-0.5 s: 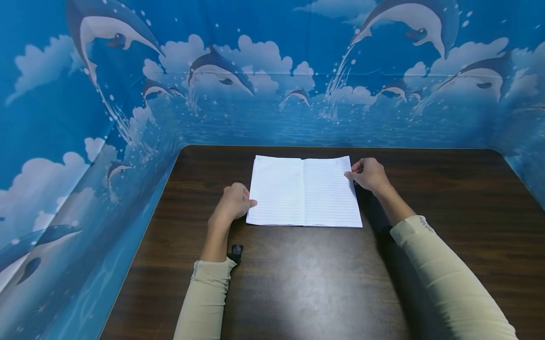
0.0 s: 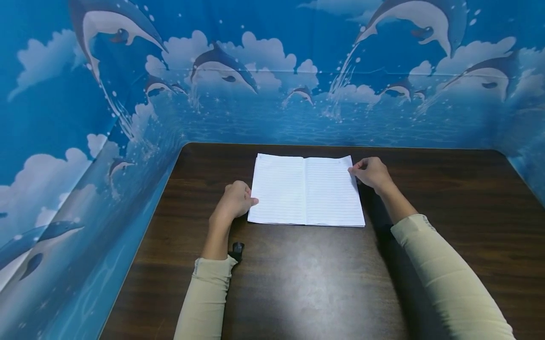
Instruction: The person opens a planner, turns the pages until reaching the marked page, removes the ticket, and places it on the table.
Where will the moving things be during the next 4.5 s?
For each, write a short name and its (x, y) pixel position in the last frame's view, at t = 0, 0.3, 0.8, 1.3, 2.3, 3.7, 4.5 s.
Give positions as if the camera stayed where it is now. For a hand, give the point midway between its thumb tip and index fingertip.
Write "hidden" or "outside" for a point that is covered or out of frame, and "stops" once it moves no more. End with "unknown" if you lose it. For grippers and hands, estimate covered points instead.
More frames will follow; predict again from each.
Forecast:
right hand: (346, 171) (346, 167) (338, 148) (306, 139) (255, 168) (322, 166) (328, 173)

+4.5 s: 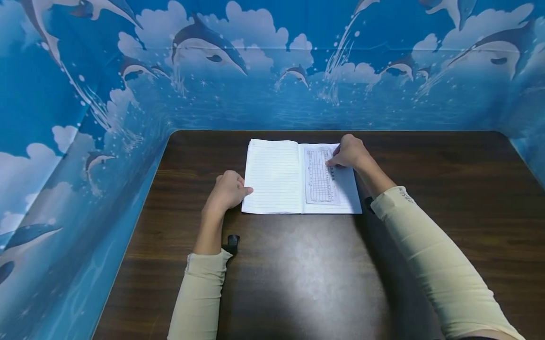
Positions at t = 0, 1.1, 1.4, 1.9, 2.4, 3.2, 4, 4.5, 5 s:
white lined notebook: (301, 178) (303, 177) (302, 177) (302, 178) (302, 177) (301, 178) (301, 177) (303, 176) (313, 175)
printed paper ticket: (322, 176) (322, 171) (333, 157) (380, 149) (391, 168) stops
left hand: (240, 191) (241, 191) (241, 191) (240, 192) (241, 191) (241, 192) (240, 190) (246, 176) (286, 159)
right hand: (325, 161) (327, 153) (338, 140) (385, 134) (396, 153) (364, 149) (342, 156) stops

